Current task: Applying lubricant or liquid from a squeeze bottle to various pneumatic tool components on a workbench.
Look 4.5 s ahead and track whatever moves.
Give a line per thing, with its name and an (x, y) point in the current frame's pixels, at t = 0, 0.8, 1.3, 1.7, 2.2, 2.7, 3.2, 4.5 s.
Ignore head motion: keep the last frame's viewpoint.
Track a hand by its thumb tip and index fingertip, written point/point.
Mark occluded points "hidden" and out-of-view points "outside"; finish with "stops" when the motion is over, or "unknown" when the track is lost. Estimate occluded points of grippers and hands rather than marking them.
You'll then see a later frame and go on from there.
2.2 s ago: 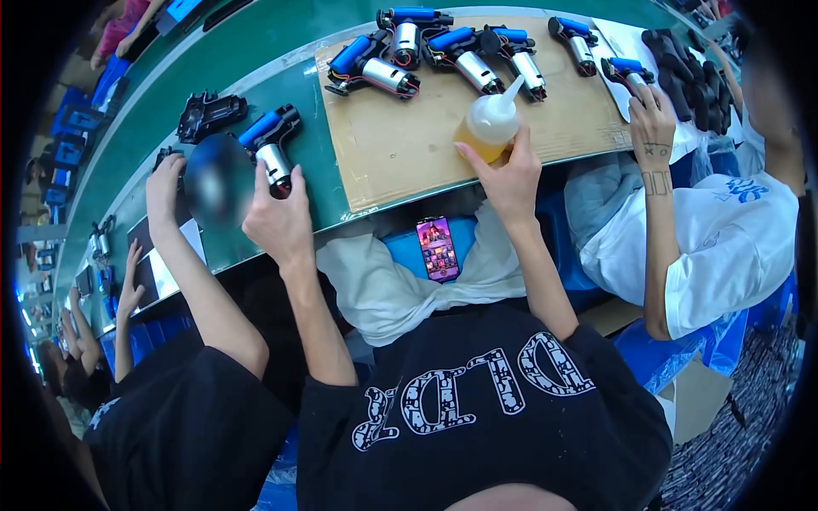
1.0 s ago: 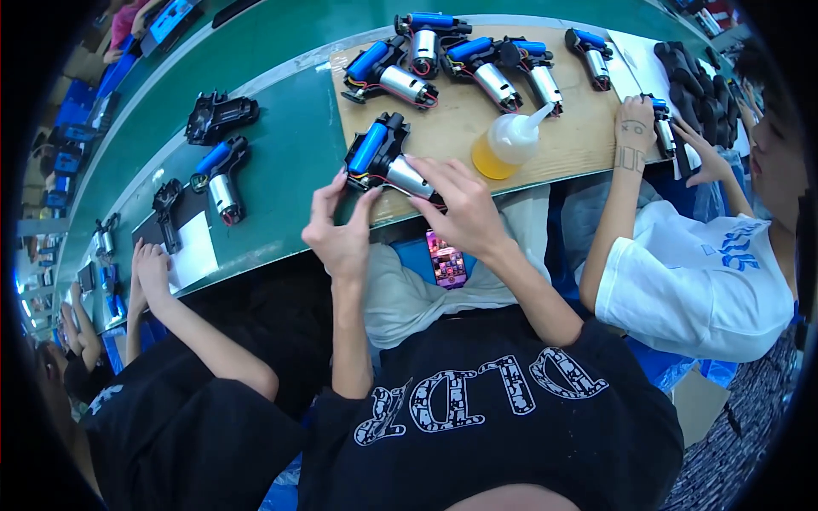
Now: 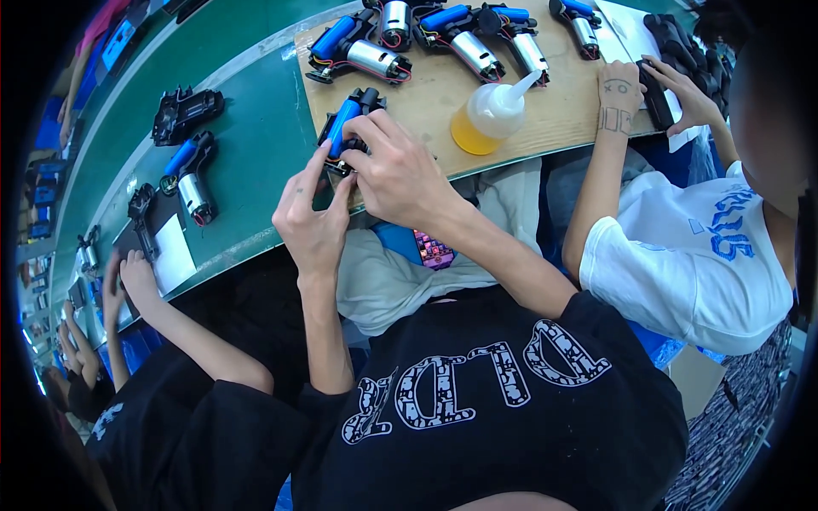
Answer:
squeeze bottle of yellow liquid: (487, 119) (486, 113) (485, 118) (501, 141) (521, 206) (475, 199) (438, 181) (441, 183)
motor assembly with blue battery: (354, 132) (369, 135) (368, 137) (369, 134) (372, 137) (367, 134) stops
right hand: (360, 169)/(352, 158) (452, 133)/(506, 91) (454, 143)/(505, 106) (471, 176)/(517, 128) (519, 244)/(558, 181) (486, 233)/(501, 178) (457, 212)/(436, 163) (456, 211)/(436, 166)

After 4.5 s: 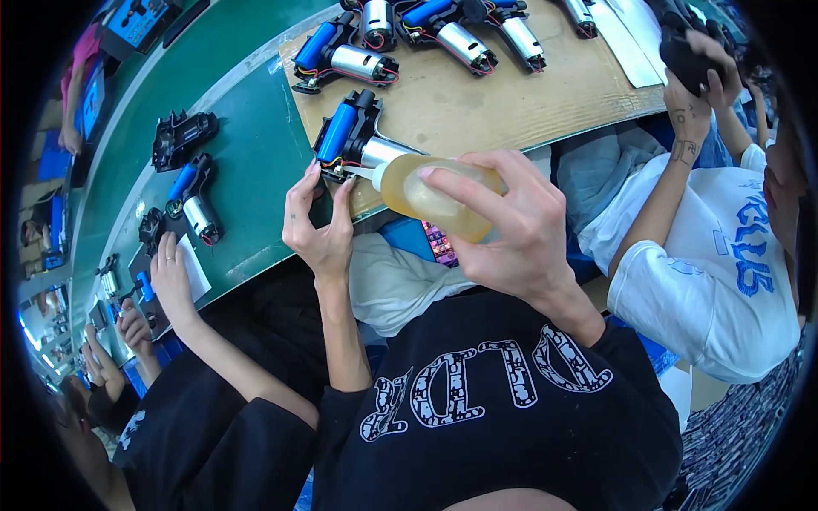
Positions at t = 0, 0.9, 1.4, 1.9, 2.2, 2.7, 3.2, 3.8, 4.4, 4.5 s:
squeeze bottle of yellow liquid: (435, 192) (413, 176) (434, 167) (454, 147) (291, 244) (263, 203) (240, 213) (236, 219) stops
left hand: (345, 181)/(319, 169) (349, 185)/(323, 153) (348, 182)/(321, 151) (381, 193)/(322, 151) (333, 231)/(261, 203) (285, 191)/(236, 204) (254, 193)/(212, 204) (248, 198)/(211, 206) stops
right hand: (455, 216)/(426, 175) (436, 202)/(397, 155) (458, 196)/(451, 148) (477, 186)/(477, 125) (451, 244)/(449, 216) (470, 236)/(466, 195) (459, 244)/(463, 195) (462, 252)/(462, 199) (459, 250)/(473, 192) (457, 248)/(474, 192)

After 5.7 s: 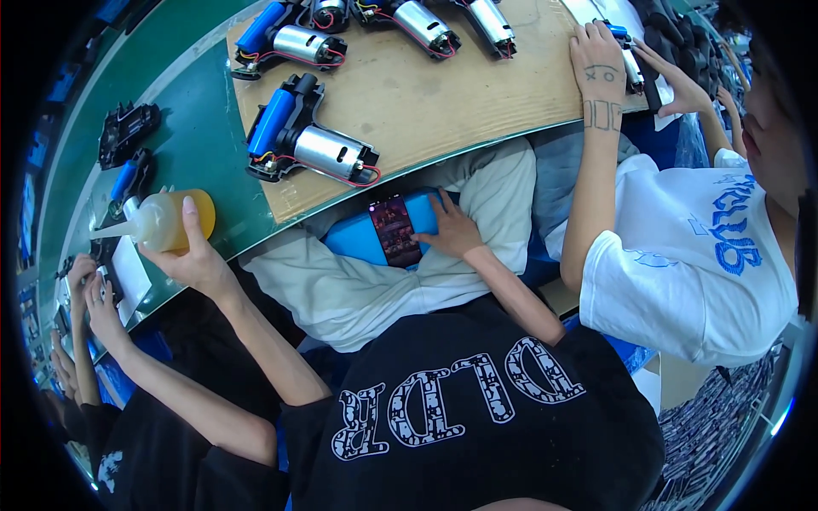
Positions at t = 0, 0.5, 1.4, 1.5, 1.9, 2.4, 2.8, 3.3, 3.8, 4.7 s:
squeeze bottle of yellow liquid: (171, 220) (194, 262) (423, 99) (418, 99) (448, 150) (443, 135) (412, 118) (414, 109) (432, 96) (432, 96)
motor assembly with blue battery: (303, 134) (303, 134) (301, 133) (301, 131) outside outside outside stops
motor assembly with blue battery: (130, 183) (130, 183) (130, 183) (130, 183) (130, 183) (130, 183) (133, 197) (225, 170) (292, 136) (295, 138)
left hand: (186, 198)/(148, 209) (244, 238)/(165, 223) (329, 174)/(346, 136) (327, 172)/(345, 137) outside outside (155, 204)/(126, 214) (243, 197)/(208, 187) (300, 212)/(266, 187) (268, 173)/(239, 152)
right hand: (415, 243)/(434, 196) (394, 273)/(372, 212) (400, 131)/(446, 86) (398, 133)/(446, 86) (417, 177)/(467, 125) (420, 163)/(470, 121) (389, 147)/(435, 95) (395, 138)/(442, 90) (408, 126)/(458, 84) (329, 195)/(328, 143)

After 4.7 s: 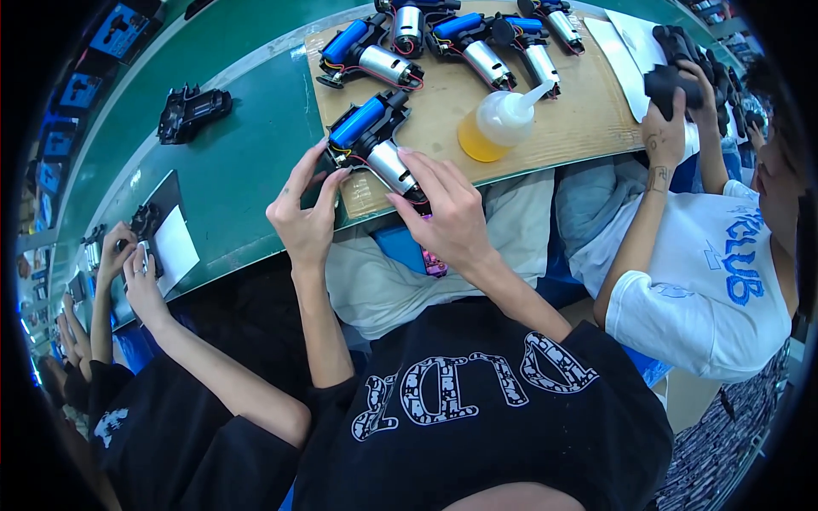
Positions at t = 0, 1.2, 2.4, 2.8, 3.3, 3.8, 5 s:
right hand: (398, 197)/(406, 152) (447, 291)/(430, 275) (454, 296)/(448, 282) (474, 282)/(470, 271) (394, 205)/(403, 143) (394, 197)/(405, 137) (462, 233)/(462, 215)

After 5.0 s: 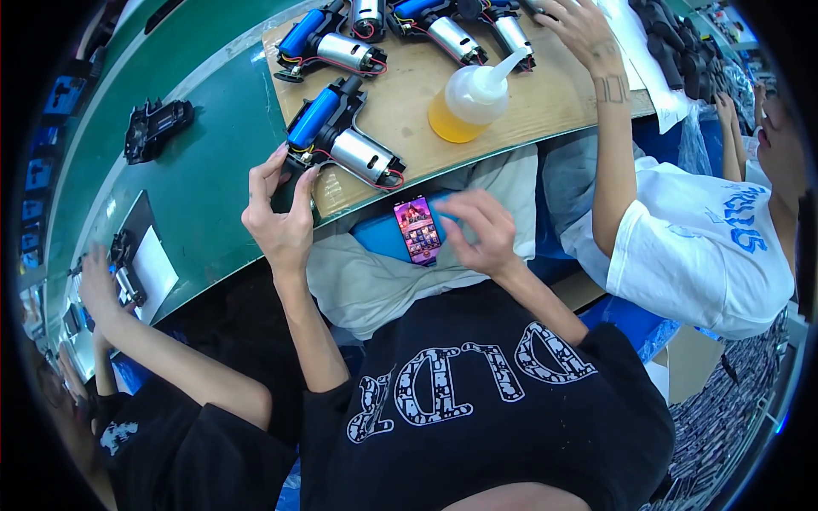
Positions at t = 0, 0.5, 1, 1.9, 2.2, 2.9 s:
right hand: (440, 220)/(438, 201) (446, 265)/(446, 254) (445, 265)/(439, 236) (430, 136)/(477, 93) (429, 134)/(478, 92) (417, 254)/(437, 197)

